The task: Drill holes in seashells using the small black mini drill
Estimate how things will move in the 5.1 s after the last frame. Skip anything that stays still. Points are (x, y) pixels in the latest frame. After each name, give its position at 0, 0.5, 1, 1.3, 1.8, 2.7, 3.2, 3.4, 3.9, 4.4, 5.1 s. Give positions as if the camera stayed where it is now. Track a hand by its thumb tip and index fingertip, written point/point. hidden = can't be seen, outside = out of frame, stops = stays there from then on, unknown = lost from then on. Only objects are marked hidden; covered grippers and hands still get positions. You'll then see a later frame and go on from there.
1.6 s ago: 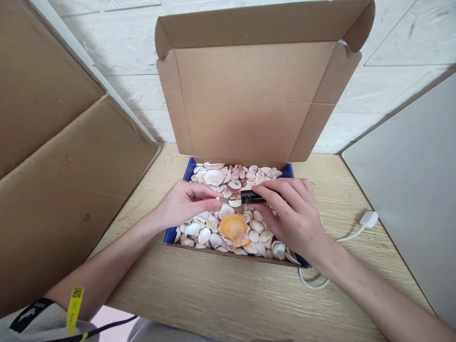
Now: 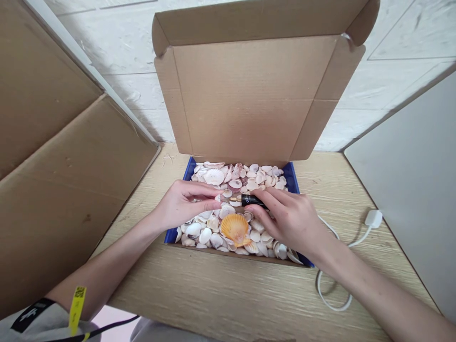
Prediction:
small white seashell: (218, 198) (218, 200) (215, 189) (218, 195) (219, 198) (214, 185) (215, 187) (215, 188) (218, 196) (216, 196) (218, 202)
small black mini drill: (252, 199) (252, 199) (249, 194) (245, 197) (241, 202) (251, 193) (252, 192) (252, 193) (252, 194) (252, 196) (252, 200)
left hand: (223, 205)/(227, 194) (223, 208)/(227, 197) (222, 197)/(222, 189) (224, 202)/(226, 193) (224, 206)/(229, 195) (220, 192)/(218, 183) (218, 192)/(221, 181) (217, 192)/(222, 183) (224, 203)/(224, 195) (222, 203)/(223, 194) (224, 209)/(229, 200)
right hand: (249, 206)/(253, 197) (248, 207)/(252, 193) (254, 201)/(249, 187) (255, 203)/(247, 192) (247, 211)/(241, 195) (254, 200)/(250, 186) (256, 201)/(251, 185) (255, 202)/(252, 185) (268, 198)/(255, 190) (251, 204)/(251, 187) (261, 203)/(254, 193)

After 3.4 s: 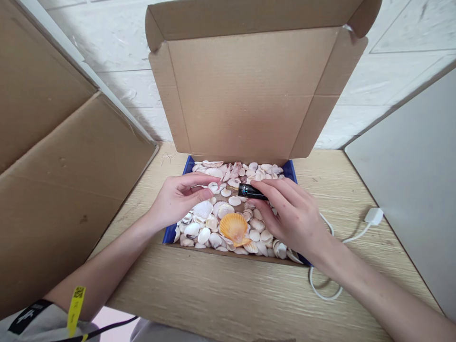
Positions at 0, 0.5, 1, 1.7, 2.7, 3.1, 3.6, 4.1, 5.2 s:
small white seashell: (213, 187) (216, 196) (214, 196) (216, 202) (215, 198) stops
small black mini drill: (251, 192) (251, 193) (251, 195) (251, 199) (252, 198) (250, 200) stops
left hand: (215, 192)/(220, 182) (223, 203)/(223, 194) (220, 203)/(221, 193) (222, 208)/(228, 199) (222, 204)/(225, 194) stops
right hand: (254, 201)/(251, 185) (267, 197)/(253, 190) (250, 203)/(250, 186) (260, 202)/(253, 193) (257, 203)/(254, 190) (245, 208)/(251, 193) (249, 209)/(250, 191) stops

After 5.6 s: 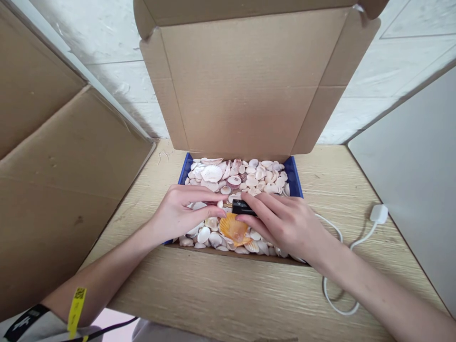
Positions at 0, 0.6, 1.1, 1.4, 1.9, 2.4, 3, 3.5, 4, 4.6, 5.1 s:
small white seashell: (220, 203) (211, 187) (212, 187) (212, 188) (212, 189) (215, 196) (214, 193) (213, 194) stops
small black mini drill: (243, 207) (250, 198) (251, 197) (251, 197) (251, 196) (253, 194) (251, 196) (250, 197) (249, 200) stops
left hand: (226, 211)/(231, 199) (218, 194)/(218, 187) (217, 195)/(220, 180) (217, 195)/(221, 181) (218, 194)/(224, 181) (221, 203)/(227, 192) (221, 201)/(228, 188) (221, 200)/(227, 189) (221, 202)/(229, 194) (218, 200)/(227, 194) (221, 203)/(227, 201)
right hand: (241, 218)/(245, 198) (246, 207)/(250, 189) (248, 205)/(252, 188) (247, 205)/(251, 188) (249, 203)/(252, 188) (264, 197)/(252, 187) (249, 204)/(251, 188) (248, 205)/(250, 189) (253, 205)/(251, 190) (250, 208)/(250, 191) (258, 211)/(249, 194)

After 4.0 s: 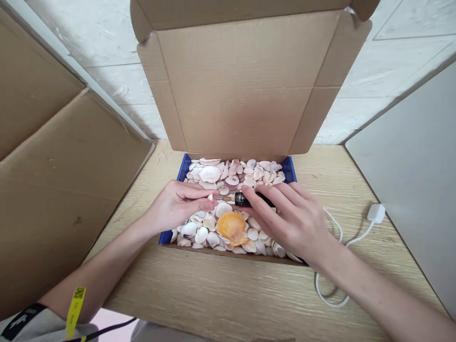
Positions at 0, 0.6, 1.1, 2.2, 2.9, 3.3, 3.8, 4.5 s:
small white seashell: (211, 197) (209, 196) (210, 198) (212, 200) (215, 206) (216, 205) (213, 202) (209, 191)
small black mini drill: (245, 199) (245, 201) (243, 202) (242, 203) (238, 207) (240, 205) (241, 206) (245, 200)
left hand: (218, 202)/(225, 194) (215, 200)/(223, 194) (217, 203)/(224, 201) (218, 205)/(226, 202) (216, 210)/(231, 201) (218, 211)/(228, 201) (218, 212)/(224, 198) (215, 197)/(216, 187)
right hand: (249, 205)/(246, 189) (246, 208)/(246, 191) (254, 211)/(244, 194) (242, 212)/(241, 193) (236, 218)/(238, 197) (239, 218)/(241, 194) (239, 219)/(241, 195) (240, 210)/(247, 190)

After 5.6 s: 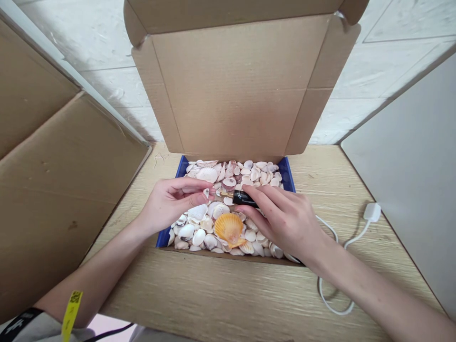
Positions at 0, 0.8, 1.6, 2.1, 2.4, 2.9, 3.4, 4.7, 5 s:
small white seashell: (206, 192) (208, 196) (209, 192) (208, 194) (208, 196) (209, 202) (208, 201) (210, 204) (210, 204)
small black mini drill: (244, 199) (243, 197) (245, 198) (245, 199) (244, 200) (241, 201) (241, 204) (237, 206) (236, 207)
left hand: (212, 196)/(213, 188) (213, 195)/(214, 190) (213, 194)/(219, 183) (212, 202)/(218, 189) (213, 202)/(220, 192) (216, 206)/(225, 202) (215, 209)/(225, 198) (215, 213)/(227, 201) (216, 213)/(228, 206)
right hand: (240, 208)/(246, 190) (252, 203)/(244, 192) (244, 206)/(246, 188) (243, 207)/(246, 189) (245, 208)/(244, 192) (247, 208)/(242, 192) (240, 213)/(240, 194) (245, 212)/(239, 198) (253, 213)/(238, 200)

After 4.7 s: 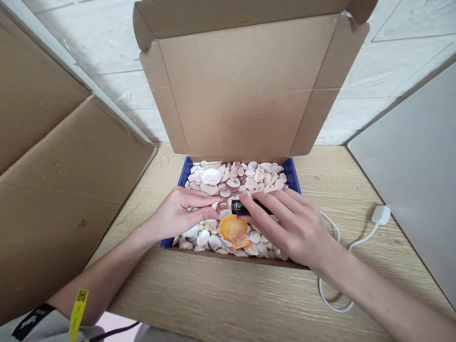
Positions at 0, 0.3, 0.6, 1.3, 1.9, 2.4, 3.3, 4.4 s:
small white seashell: (214, 204) (215, 205) (214, 202) (219, 202) (217, 205) (209, 190) (210, 191) (212, 199)
small black mini drill: (242, 207) (242, 207) (240, 204) (241, 206) (240, 208) (247, 199) stops
left hand: (220, 214)/(232, 202) (221, 214)/(233, 207) (220, 212)/(231, 205) (221, 214)/(231, 196) (220, 213)/(229, 201) (215, 196)/(219, 186) (218, 198)/(218, 188) (219, 205)/(222, 195)
right hand: (250, 213)/(244, 199) (258, 214)/(243, 201) (253, 212)/(240, 197) (244, 216)/(242, 193) (245, 217)/(243, 196) (249, 207)/(250, 191) (250, 206)/(250, 190) (258, 208)/(247, 192)

